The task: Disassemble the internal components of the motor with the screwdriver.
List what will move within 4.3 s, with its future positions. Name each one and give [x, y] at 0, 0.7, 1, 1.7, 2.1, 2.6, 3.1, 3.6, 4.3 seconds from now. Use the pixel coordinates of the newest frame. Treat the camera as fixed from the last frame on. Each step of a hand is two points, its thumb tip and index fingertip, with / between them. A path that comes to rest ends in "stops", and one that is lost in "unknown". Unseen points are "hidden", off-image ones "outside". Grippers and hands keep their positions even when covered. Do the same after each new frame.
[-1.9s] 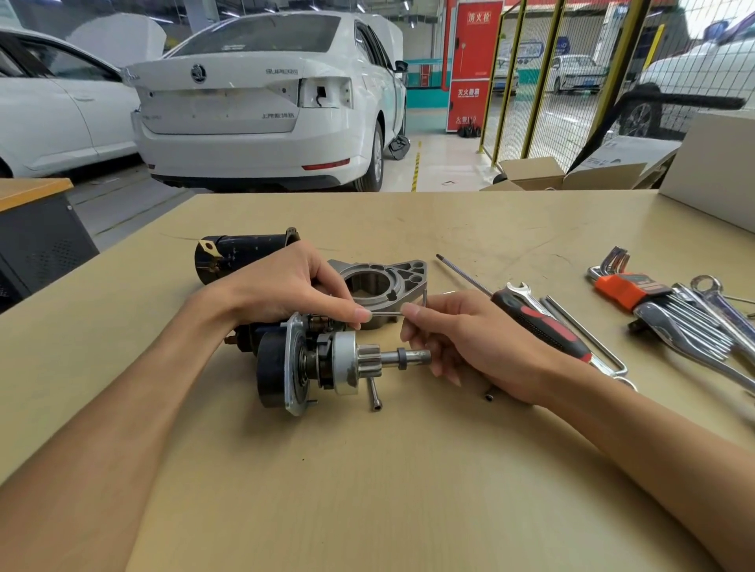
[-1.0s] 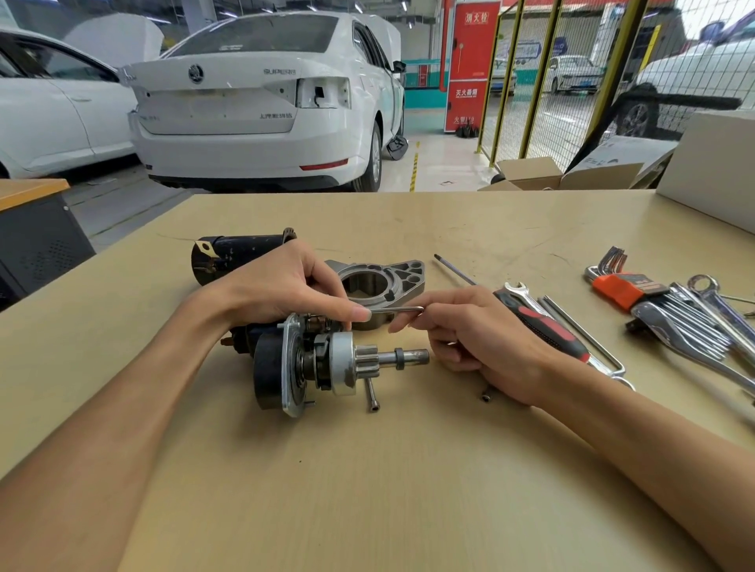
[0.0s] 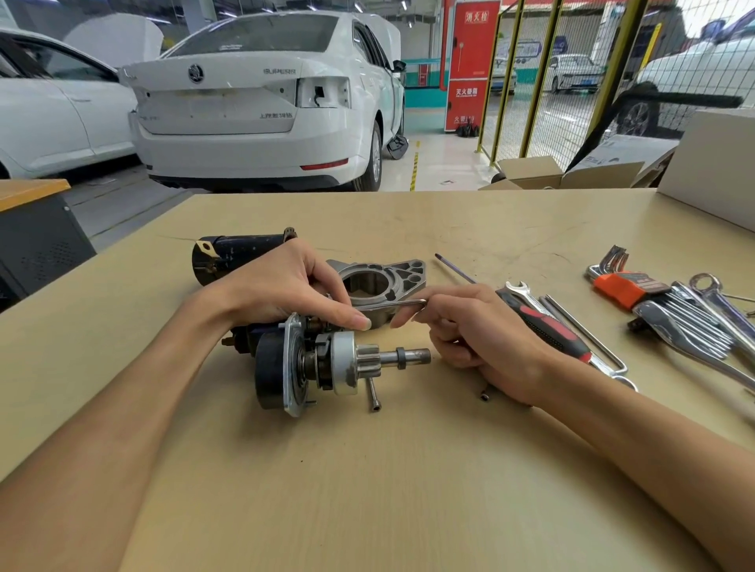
right hand: [420, 316]/[392, 330] [412, 281]/[411, 336] [421, 308]/[392, 335] [416, 315]/[409, 320] [403, 293]/[422, 337] [401, 298]/[406, 330] [416, 294]/[407, 328] [416, 317]/[390, 326] [403, 290]/[435, 337]

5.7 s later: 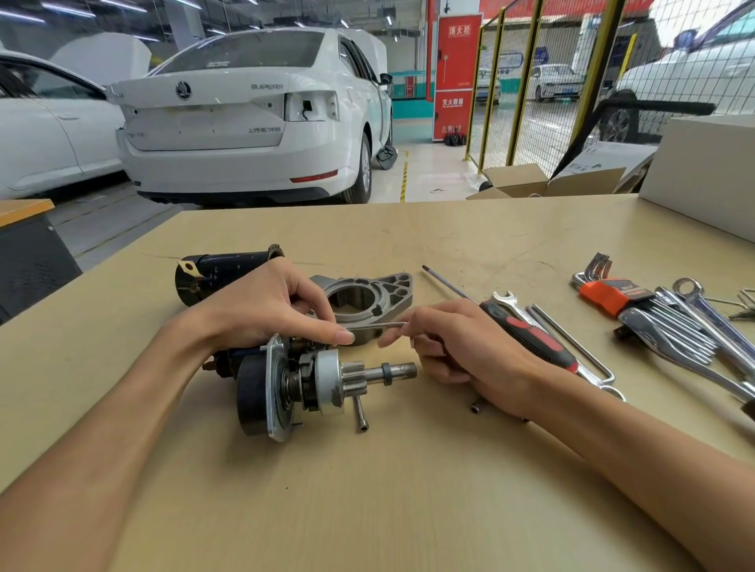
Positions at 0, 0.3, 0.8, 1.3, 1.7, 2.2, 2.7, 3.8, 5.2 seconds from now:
right hand: [401, 325]/[377, 347] [398, 330]/[373, 333] [410, 300]/[403, 348] [386, 315]/[400, 350] [396, 283]/[389, 347] [402, 321]/[388, 345] [402, 336]/[374, 342] [388, 305]/[385, 340] [396, 298]/[400, 351]

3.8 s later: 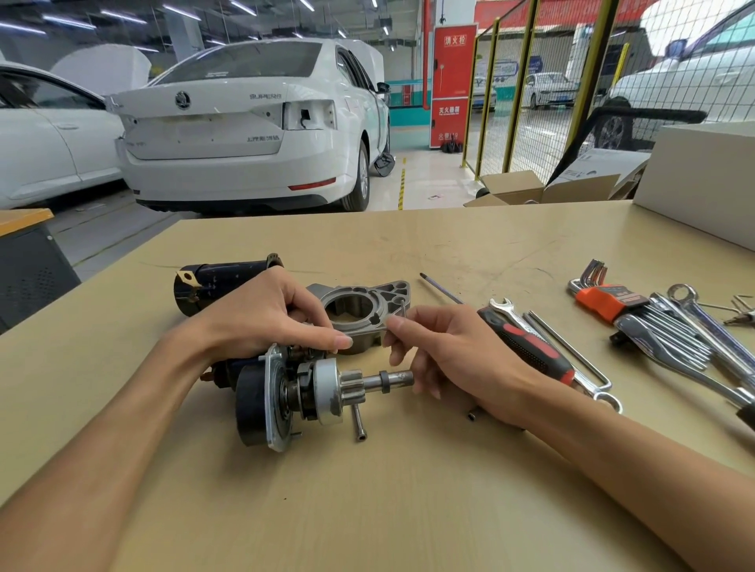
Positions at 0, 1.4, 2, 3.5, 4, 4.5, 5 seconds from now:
right hand: [386, 314]/[383, 348] [394, 307]/[398, 359] [383, 319]/[397, 352] [405, 316]/[396, 350] [398, 291]/[398, 363] [399, 335]/[382, 360] [393, 340]/[367, 353]

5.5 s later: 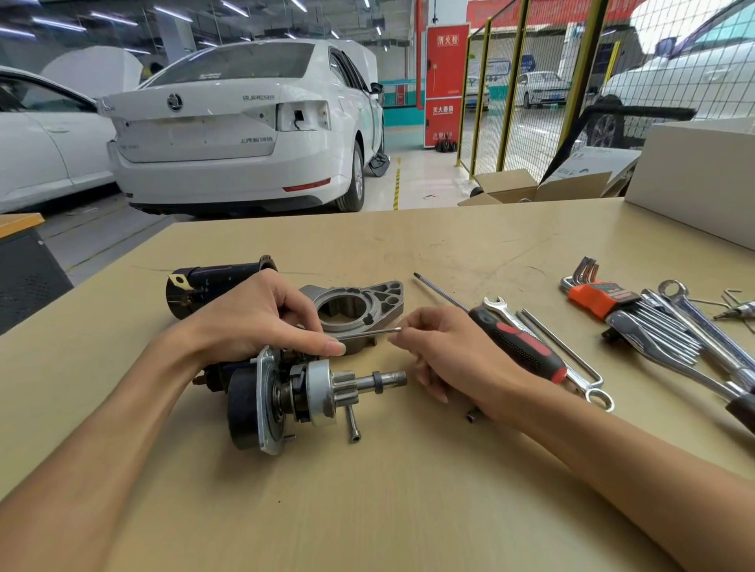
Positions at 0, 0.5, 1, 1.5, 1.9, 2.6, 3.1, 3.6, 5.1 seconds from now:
right hand: [392, 334]/[392, 348] [374, 320]/[399, 361] [388, 290]/[392, 353] [391, 336]/[370, 357] [386, 338]/[366, 341] [378, 313]/[396, 360] [381, 323]/[372, 347] [384, 302]/[397, 344] [390, 331]/[369, 347]

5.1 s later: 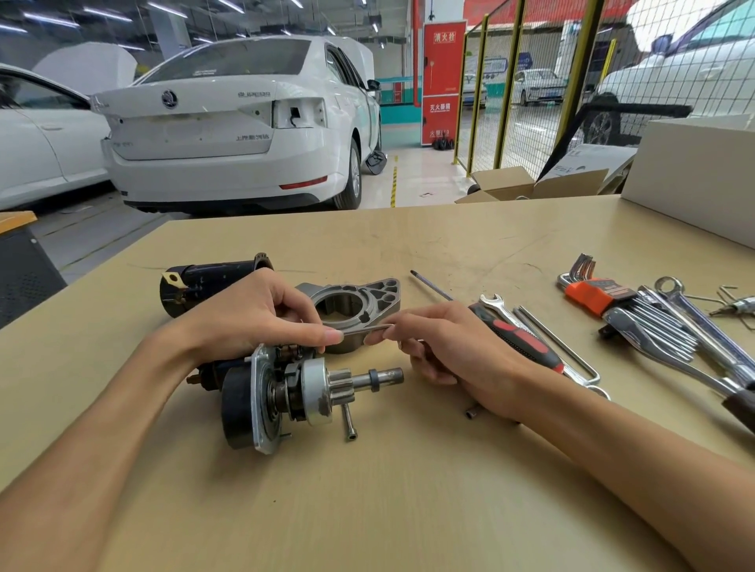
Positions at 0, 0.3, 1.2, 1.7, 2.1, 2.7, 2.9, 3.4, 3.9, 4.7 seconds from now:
right hand: [386, 328]/[365, 344] [381, 335]/[362, 327] [395, 302]/[389, 339] [376, 314]/[380, 347] [375, 295]/[368, 341] [385, 333]/[363, 339] [382, 327]/[364, 321] [373, 311]/[386, 352] [383, 291]/[380, 349] [381, 341]/[362, 332]

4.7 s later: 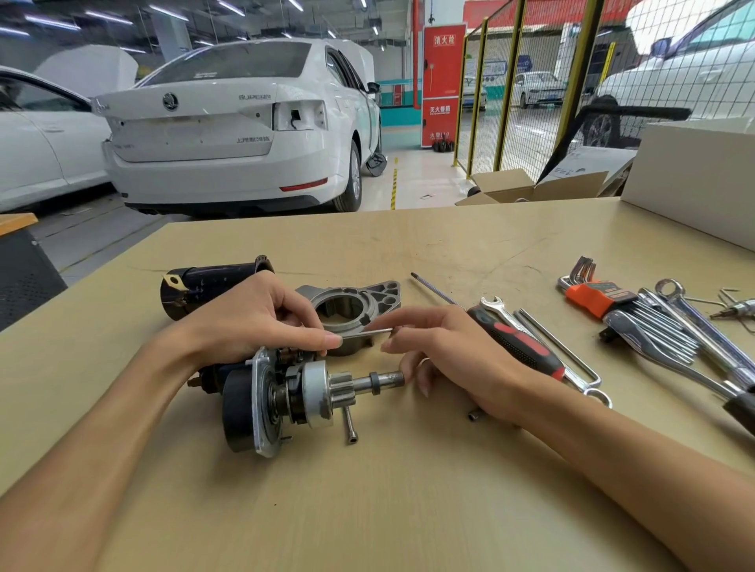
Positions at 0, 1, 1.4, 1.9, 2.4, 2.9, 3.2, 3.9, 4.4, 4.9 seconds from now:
left hand: [339, 340]/[326, 352] [341, 339]/[331, 352] [338, 342]/[325, 351] [340, 340]/[328, 354] [338, 344]/[323, 351] [336, 342]/[326, 351] [337, 343]/[321, 348] [337, 343]/[320, 352] [344, 312]/[333, 347] [336, 344]/[323, 350]
right hand: [381, 343]/[362, 334] [375, 322]/[378, 351] [385, 324]/[367, 339] [383, 337]/[361, 341] [373, 322]/[379, 354] [373, 304]/[379, 350] [385, 334]/[371, 353] [377, 305]/[388, 347] [375, 319]/[373, 349] [385, 327]/[367, 346]

